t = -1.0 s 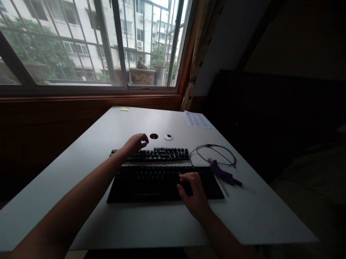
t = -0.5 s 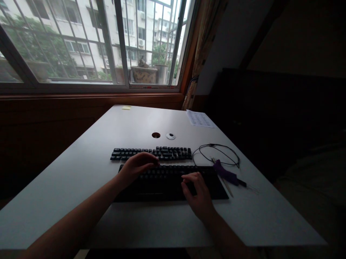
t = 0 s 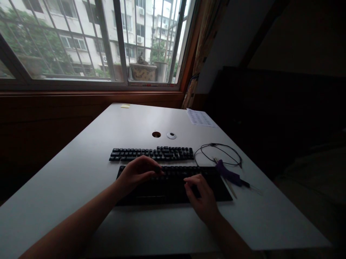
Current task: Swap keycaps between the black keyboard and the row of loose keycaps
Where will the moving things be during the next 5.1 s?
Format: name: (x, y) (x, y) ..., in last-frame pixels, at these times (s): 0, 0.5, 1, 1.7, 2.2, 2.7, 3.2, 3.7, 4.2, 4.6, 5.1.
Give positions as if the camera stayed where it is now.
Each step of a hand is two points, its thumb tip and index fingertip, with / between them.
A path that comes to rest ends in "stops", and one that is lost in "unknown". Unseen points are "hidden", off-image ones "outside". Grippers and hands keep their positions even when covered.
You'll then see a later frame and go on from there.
left hand: (155, 175)/(155, 167) (156, 175)/(158, 171) (156, 173)/(154, 165) (159, 178)/(162, 173) (157, 175)/(159, 171) (154, 175)/(153, 170) (154, 176)/(154, 172) (154, 176)/(154, 172) (155, 178)/(155, 173) (155, 179)/(156, 174) (160, 181)/(162, 175)

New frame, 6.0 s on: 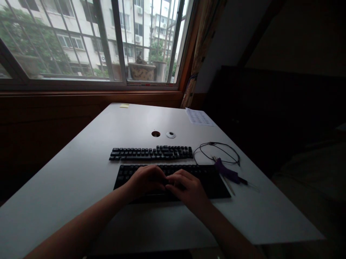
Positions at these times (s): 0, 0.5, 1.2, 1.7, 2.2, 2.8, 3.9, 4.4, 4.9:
black keycap: (165, 183) (160, 173) (160, 174) hidden hidden hidden hidden hidden hidden
left hand: (165, 190)/(162, 180) (158, 174)/(160, 172) (159, 177)/(159, 176) (159, 177)/(159, 177) (157, 176)/(159, 175) (156, 180)/(162, 169) stops
right hand: (168, 186)/(166, 181) (176, 179)/(175, 176) (175, 178)/(173, 176) (175, 180)/(173, 175) (176, 182)/(171, 176) (175, 187)/(169, 174) (178, 191)/(174, 177) stops

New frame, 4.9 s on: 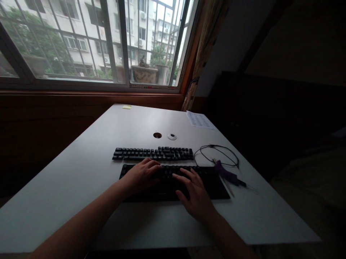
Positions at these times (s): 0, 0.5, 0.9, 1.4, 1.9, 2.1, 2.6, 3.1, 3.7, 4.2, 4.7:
black keycap: (159, 148) (159, 148) (159, 148) (159, 148) (159, 146) (158, 146) (159, 145) (172, 157) (178, 176) stops
left hand: (157, 179)/(163, 169) (149, 161)/(151, 155) (97, 142)/(96, 134) (94, 150)/(91, 144) (94, 150)/(91, 145) (94, 150)/(91, 145) (94, 151)/(92, 145) (99, 151)/(93, 143) unknown
right hand: (179, 190)/(176, 178) (181, 189)/(177, 180) (177, 169)/(172, 162) (165, 148)/(161, 146) (164, 147)/(159, 145) (162, 144)/(159, 142) (158, 145)/(157, 143) (175, 158)/(173, 157) (181, 178)/(178, 178) stops

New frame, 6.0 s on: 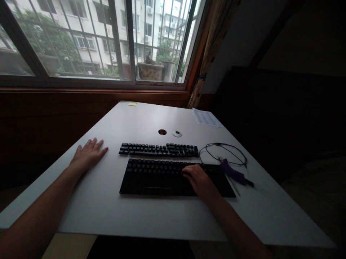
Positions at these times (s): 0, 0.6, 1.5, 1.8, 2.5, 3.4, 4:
right hand: (186, 174)/(182, 172) (184, 177)/(180, 174) (183, 194)/(181, 175) (183, 194)/(182, 174) stops

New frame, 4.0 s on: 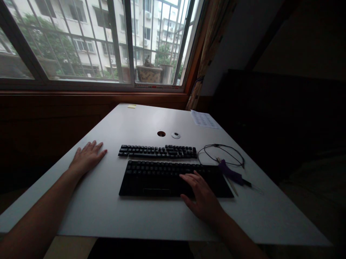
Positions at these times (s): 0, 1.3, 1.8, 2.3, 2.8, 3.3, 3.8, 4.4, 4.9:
black keycap: (167, 146) (167, 146) (167, 146) (167, 146) (167, 146) (165, 144) (180, 159) (185, 173) (186, 173)
right hand: (184, 194)/(182, 177) (182, 199)/(178, 182) (181, 158)/(177, 150) (171, 149)/(168, 145) (170, 143)/(167, 140) (166, 144)/(165, 140) (183, 160)/(182, 158) (188, 176)/(185, 175) (188, 176)/(185, 174)

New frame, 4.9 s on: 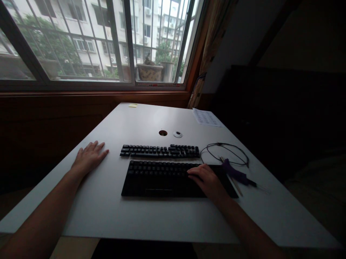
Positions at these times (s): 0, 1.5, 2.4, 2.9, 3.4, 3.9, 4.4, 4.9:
right hand: (191, 176)/(188, 174) (191, 194)/(188, 175) (191, 196)/(191, 176) (191, 196)/(190, 177) (191, 196)/(190, 177) (191, 195)/(190, 176) (192, 195)/(191, 176) (198, 190)/(197, 177)

